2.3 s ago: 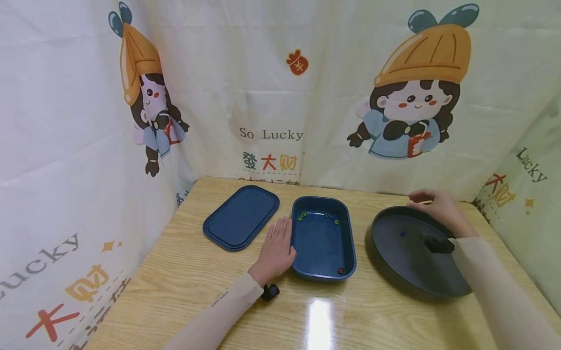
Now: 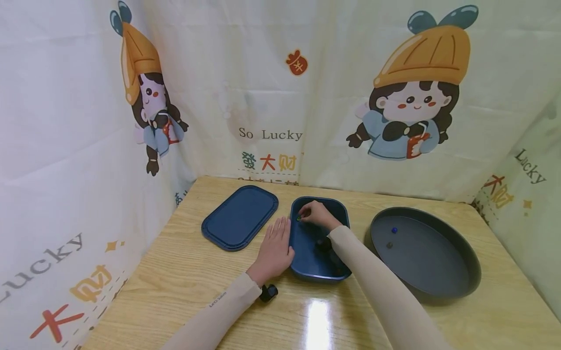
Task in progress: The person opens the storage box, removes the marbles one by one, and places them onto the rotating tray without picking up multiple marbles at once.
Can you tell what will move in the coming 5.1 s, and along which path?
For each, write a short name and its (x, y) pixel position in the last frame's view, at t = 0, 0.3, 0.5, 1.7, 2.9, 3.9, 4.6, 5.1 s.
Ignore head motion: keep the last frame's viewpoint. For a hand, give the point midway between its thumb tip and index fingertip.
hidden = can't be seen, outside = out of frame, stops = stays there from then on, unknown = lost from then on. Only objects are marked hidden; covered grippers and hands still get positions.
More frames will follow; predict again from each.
yellow-green glass marble: (298, 219) (298, 219) (298, 219) (297, 223) (310, 220) (378, 213) (410, 219) (415, 226)
right hand: (299, 220) (298, 221) (298, 221) (294, 228) (309, 223) (381, 215) (412, 221) (417, 227)

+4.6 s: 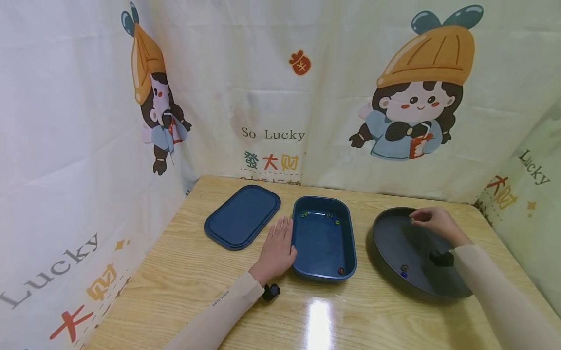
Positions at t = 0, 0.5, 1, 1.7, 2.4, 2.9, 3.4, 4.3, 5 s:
yellow-green glass marble: (412, 220) (418, 227) (419, 230) stops
right hand: (414, 222) (419, 228) (422, 232) (421, 233) (409, 199) (361, 186) (327, 191) (307, 205) (305, 211)

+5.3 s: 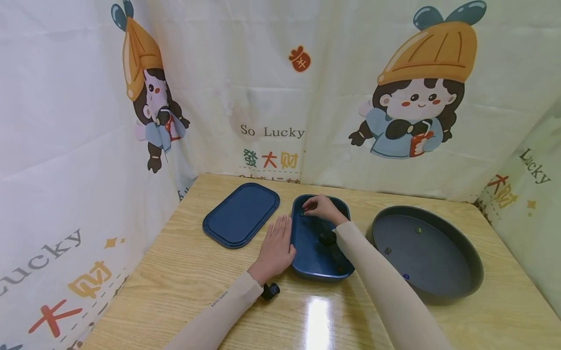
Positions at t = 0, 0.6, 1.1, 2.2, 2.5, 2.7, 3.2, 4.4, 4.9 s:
green glass marble: (302, 214) (302, 214) (302, 214) (297, 223) (298, 221) (301, 218) (315, 208) (392, 218) (395, 227)
right hand: (303, 213) (303, 215) (300, 219) (297, 225) (297, 223) (300, 220) (315, 211) (394, 220) (397, 230)

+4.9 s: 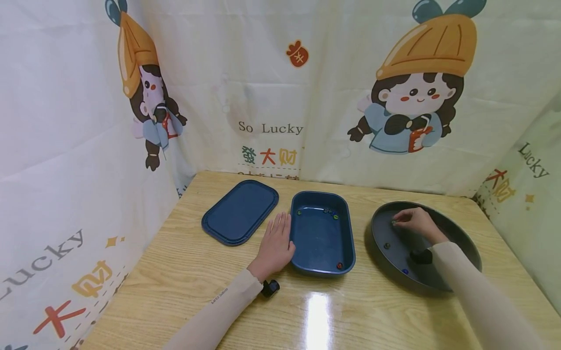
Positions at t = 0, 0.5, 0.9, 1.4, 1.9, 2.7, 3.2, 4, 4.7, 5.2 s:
green glass marble: (394, 223) (395, 224) (395, 225) (394, 227) (390, 242) stops
right hand: (396, 225) (398, 227) (398, 226) (397, 226) (395, 223) (360, 194) (325, 195) (301, 206) (299, 212) (298, 215)

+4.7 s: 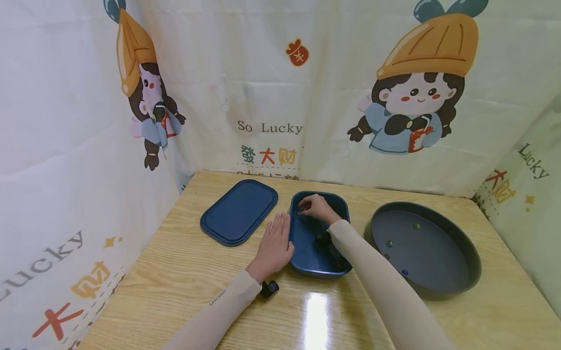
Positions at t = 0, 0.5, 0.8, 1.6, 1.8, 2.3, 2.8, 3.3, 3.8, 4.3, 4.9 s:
yellow-green glass marble: (298, 212) (298, 212) (298, 213) (300, 215) (300, 212) (300, 208) (305, 213) (328, 214) (374, 209) (409, 212) (431, 226)
right hand: (299, 212) (298, 215) (297, 215) (299, 216) (299, 214) (297, 210) (303, 216) (327, 217) (373, 211) (411, 214) (433, 228)

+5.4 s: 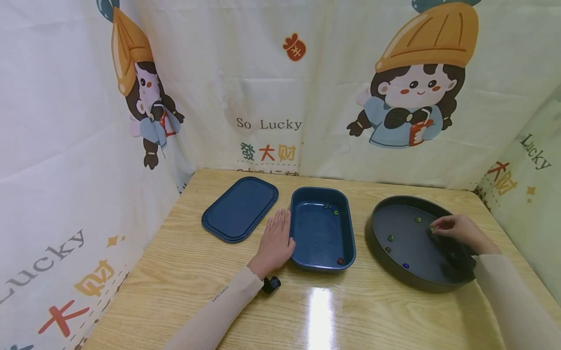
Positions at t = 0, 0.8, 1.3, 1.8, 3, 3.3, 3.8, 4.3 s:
right hand: (436, 233) (437, 239) (437, 234) (423, 209) (363, 200) (367, 206) (415, 214) (467, 217)

